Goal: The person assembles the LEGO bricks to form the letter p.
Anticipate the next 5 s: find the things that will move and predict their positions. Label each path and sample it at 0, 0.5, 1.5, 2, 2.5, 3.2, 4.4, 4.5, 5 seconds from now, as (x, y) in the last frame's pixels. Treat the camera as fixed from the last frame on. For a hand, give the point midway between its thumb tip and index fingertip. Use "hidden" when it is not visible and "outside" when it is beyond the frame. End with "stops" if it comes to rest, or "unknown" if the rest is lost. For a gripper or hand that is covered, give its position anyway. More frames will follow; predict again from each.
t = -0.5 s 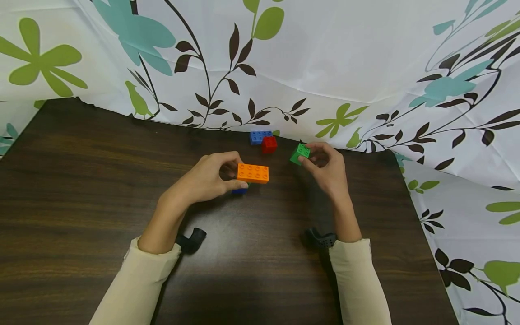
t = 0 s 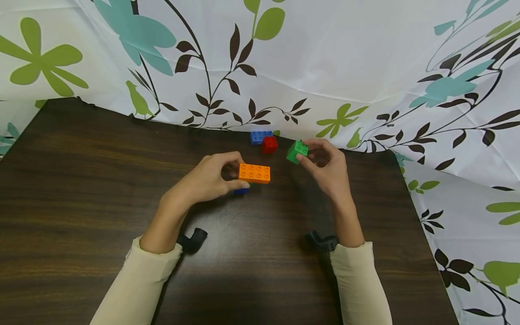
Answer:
green square brick: (297, 152) (286, 153) (263, 158) (257, 162) (252, 164) stops
right hand: (301, 149) (290, 151) (266, 156) (258, 159) (254, 160) (252, 163) (252, 164) (252, 164) (271, 151)

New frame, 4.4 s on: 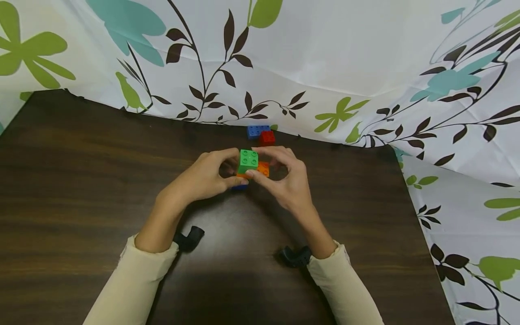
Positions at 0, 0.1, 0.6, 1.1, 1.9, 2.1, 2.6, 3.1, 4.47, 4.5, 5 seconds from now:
right hand: (248, 161) (249, 161) (268, 147) (265, 153) (267, 152) (270, 150) (271, 141) (268, 138) stops

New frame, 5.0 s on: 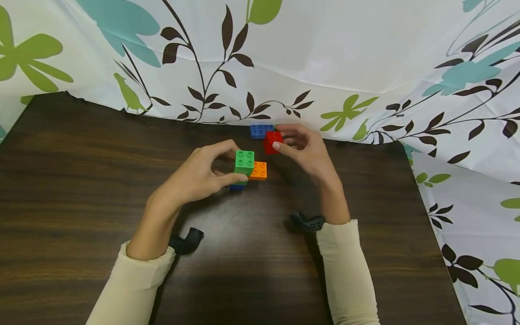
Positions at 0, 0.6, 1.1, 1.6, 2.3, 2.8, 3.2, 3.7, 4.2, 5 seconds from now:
red square brick: (274, 143) (275, 147) (273, 151) (273, 156) (270, 164) stops
right hand: (275, 136) (279, 143) (279, 150) (280, 153) (276, 162) (273, 164) (271, 165) (271, 165) (273, 152) (273, 139)

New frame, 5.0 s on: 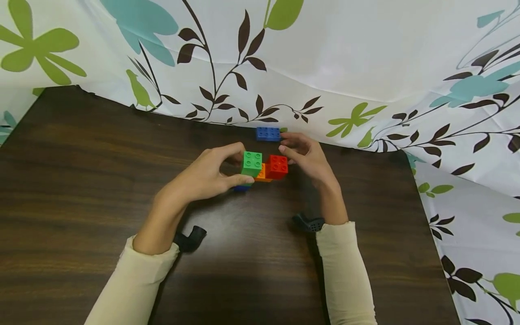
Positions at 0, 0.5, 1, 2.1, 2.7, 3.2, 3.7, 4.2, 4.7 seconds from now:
light blue long brick: (268, 134) (268, 134) (266, 140) (270, 145) (269, 147) (273, 142) (274, 138) (277, 134) (277, 132)
right hand: (280, 141) (278, 139) (275, 146) (273, 148) (273, 147) (277, 142) (281, 138) (284, 134) (287, 132)

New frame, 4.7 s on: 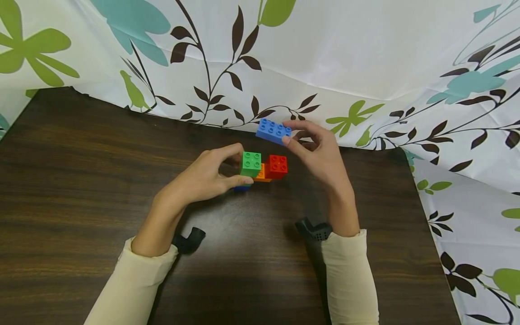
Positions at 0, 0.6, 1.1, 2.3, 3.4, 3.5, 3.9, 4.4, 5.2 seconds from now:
light blue long brick: (274, 132) (270, 136) (268, 142) (264, 157) (263, 158) (263, 158) (263, 158) (263, 158) (259, 140)
right hand: (284, 131) (282, 134) (278, 140) (275, 157) (272, 160) (271, 161) (273, 161) (280, 167) (278, 152)

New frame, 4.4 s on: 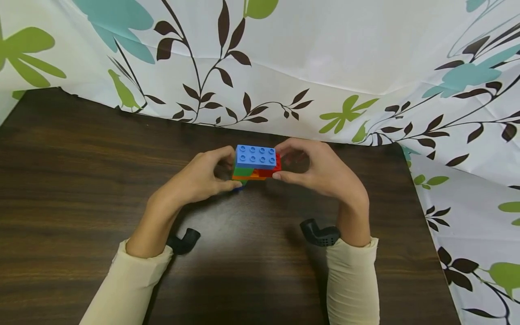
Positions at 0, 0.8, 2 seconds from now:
green square brick: (242, 172) (240, 156) (235, 155)
red square brick: (269, 171) (267, 156) (257, 156)
light blue long brick: (256, 156) (251, 138) (242, 142)
orange flat brick: (250, 178) (247, 169) (241, 169)
dark blue square brick: (236, 190) (235, 193) (230, 201)
green square brick: (243, 182) (238, 180) (232, 182)
right hand: (273, 166) (271, 150) (257, 161)

